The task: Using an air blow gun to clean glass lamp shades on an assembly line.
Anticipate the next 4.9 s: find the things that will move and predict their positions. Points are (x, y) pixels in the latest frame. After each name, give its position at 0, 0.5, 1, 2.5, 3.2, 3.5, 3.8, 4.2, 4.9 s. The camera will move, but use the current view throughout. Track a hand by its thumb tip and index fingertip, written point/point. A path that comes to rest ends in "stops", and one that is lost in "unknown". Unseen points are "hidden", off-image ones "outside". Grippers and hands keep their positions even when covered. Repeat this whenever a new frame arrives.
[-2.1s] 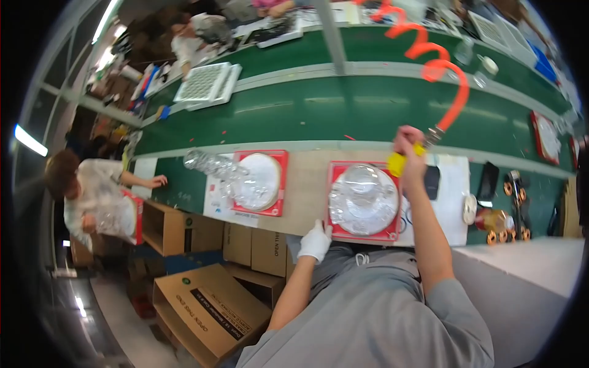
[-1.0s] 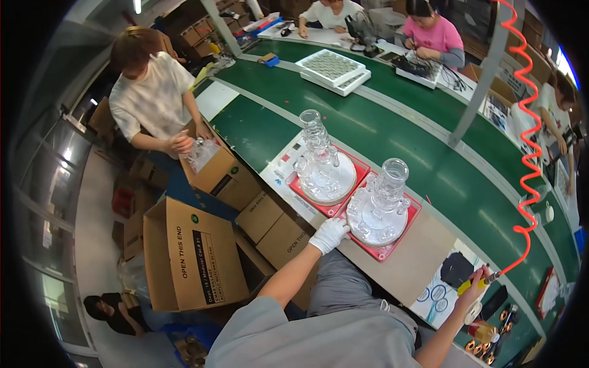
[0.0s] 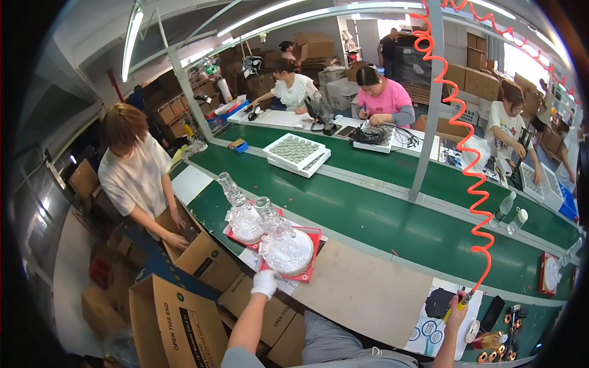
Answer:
yellow air blow gun: (455, 308) (406, 318) (395, 326) (387, 306) (373, 311) (350, 307) (344, 319) (324, 308) (311, 290)
left hand: (278, 279)/(280, 278) (357, 302)/(355, 297) (359, 313)/(373, 307) (388, 301)/(386, 282) (391, 307)/(387, 315) (366, 301)/(367, 301) (347, 310)/(348, 310) (335, 294)/(334, 288) (311, 273)/(314, 280)
right hand: (457, 295)/(457, 293) (393, 309)/(394, 311) (383, 316)/(380, 317) (375, 301)/(385, 281) (353, 316)/(361, 297) (354, 320)/(363, 300) (348, 328)/(351, 317) (355, 325)/(360, 311) (376, 316)/(388, 300)

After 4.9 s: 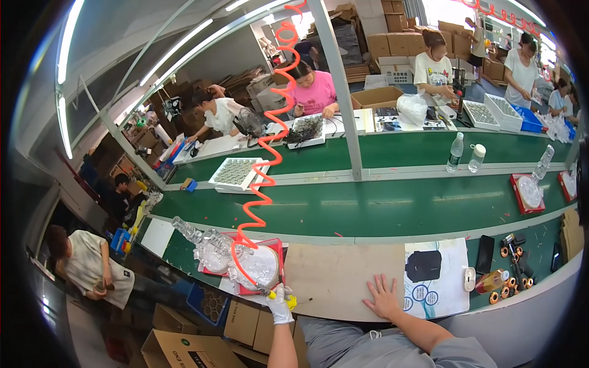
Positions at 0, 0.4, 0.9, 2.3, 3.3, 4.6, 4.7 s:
yellow air blow gun: (288, 300) (290, 297) (290, 297) (345, 308) (346, 297) (362, 299) (362, 300)
left hand: (282, 285)/(287, 290) (296, 287)/(300, 292) (295, 286)/(299, 292) (354, 300)/(355, 300) (356, 291)/(357, 281) (370, 294)/(373, 288) (370, 294)/(373, 289)
right hand: (364, 301)/(370, 282) (364, 301)/(369, 283) (365, 301)/(370, 283) (349, 322)/(348, 313) (355, 313)/(355, 297) stops

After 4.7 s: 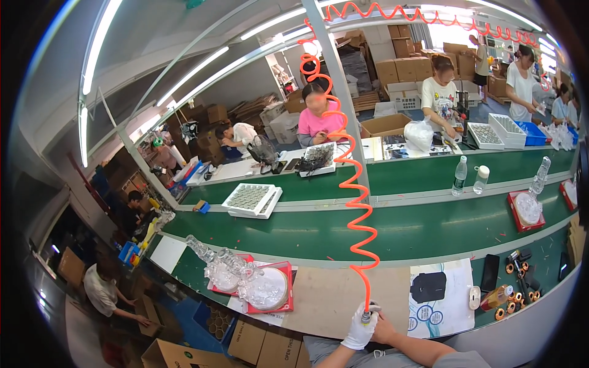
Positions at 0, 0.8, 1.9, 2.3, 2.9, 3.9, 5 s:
yellow air blow gun: (366, 319) (370, 318) (380, 314) (373, 317) (308, 312) (290, 306) (295, 305)
left hand: (375, 314)/(378, 309) (378, 312)/(381, 307) (388, 309)/(390, 306) (381, 313)/(383, 309) (311, 297)/(314, 296) (298, 300)/(298, 298) (305, 302)/(304, 299)
right hand: (364, 332)/(364, 320) (366, 331)/(361, 317) (374, 322)/(372, 312) (367, 327)/(364, 315) (357, 333)/(360, 313) (360, 332)/(362, 314) (361, 331)/(363, 312)

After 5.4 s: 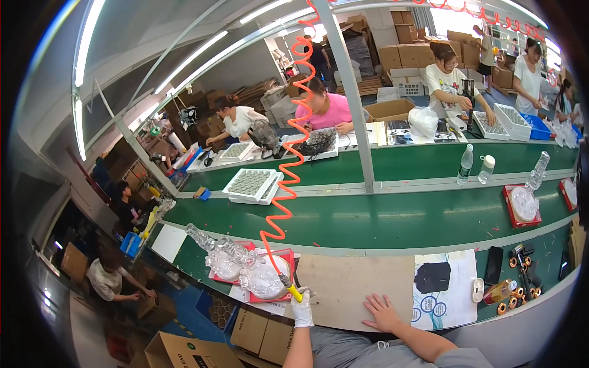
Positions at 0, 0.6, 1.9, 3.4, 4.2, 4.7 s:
yellow air blow gun: (297, 294) (298, 295) (305, 294) (401, 317) stops
left hand: (308, 291)/(308, 289) (308, 292)/(308, 289) (316, 293)/(314, 290) (299, 291)/(291, 291) (302, 321)/(304, 323) (303, 295)/(298, 288)

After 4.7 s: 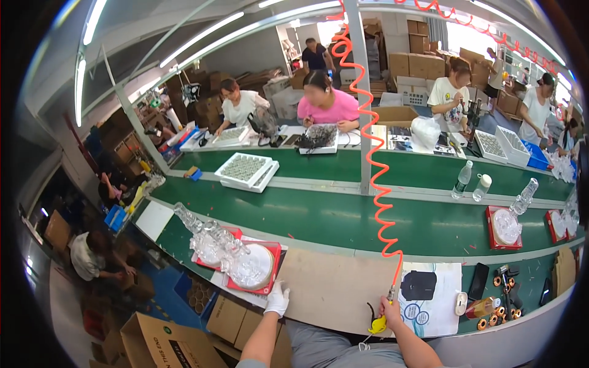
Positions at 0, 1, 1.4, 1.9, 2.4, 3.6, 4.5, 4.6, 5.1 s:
yellow air blow gun: (380, 322) (380, 323) (379, 323) (378, 322) (379, 320) (361, 332) (372, 323) (373, 322) (374, 315)
left hand: (287, 289)/(283, 281) (319, 317)/(306, 304) (325, 324)/(311, 310) (324, 325)/(311, 310) (331, 329)/(322, 314) (368, 343)/(369, 337) (369, 339)/(361, 342) (367, 339)/(361, 341) (360, 309)/(355, 308)
right hand: (382, 297)/(383, 304) (382, 298)/(382, 305) (381, 298)/(382, 304) (381, 298)/(381, 305) (378, 300)/(377, 304) (345, 318)/(342, 314) (366, 304)/(362, 301) (369, 302)/(365, 300) (375, 300)/(372, 291)

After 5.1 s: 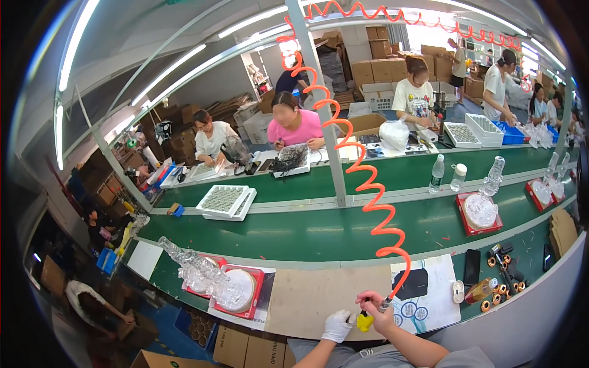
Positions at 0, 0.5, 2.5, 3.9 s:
yellow air blow gun: (366, 319) (362, 325) (353, 317) (311, 335)
left hand: (356, 316)/(350, 316) (356, 320)/(355, 304) (355, 320)/(354, 309) (315, 347)/(310, 349)
right hand: (364, 304)/(359, 297) (353, 314)/(348, 310) (349, 311)/(346, 311) (478, 167)/(495, 155)

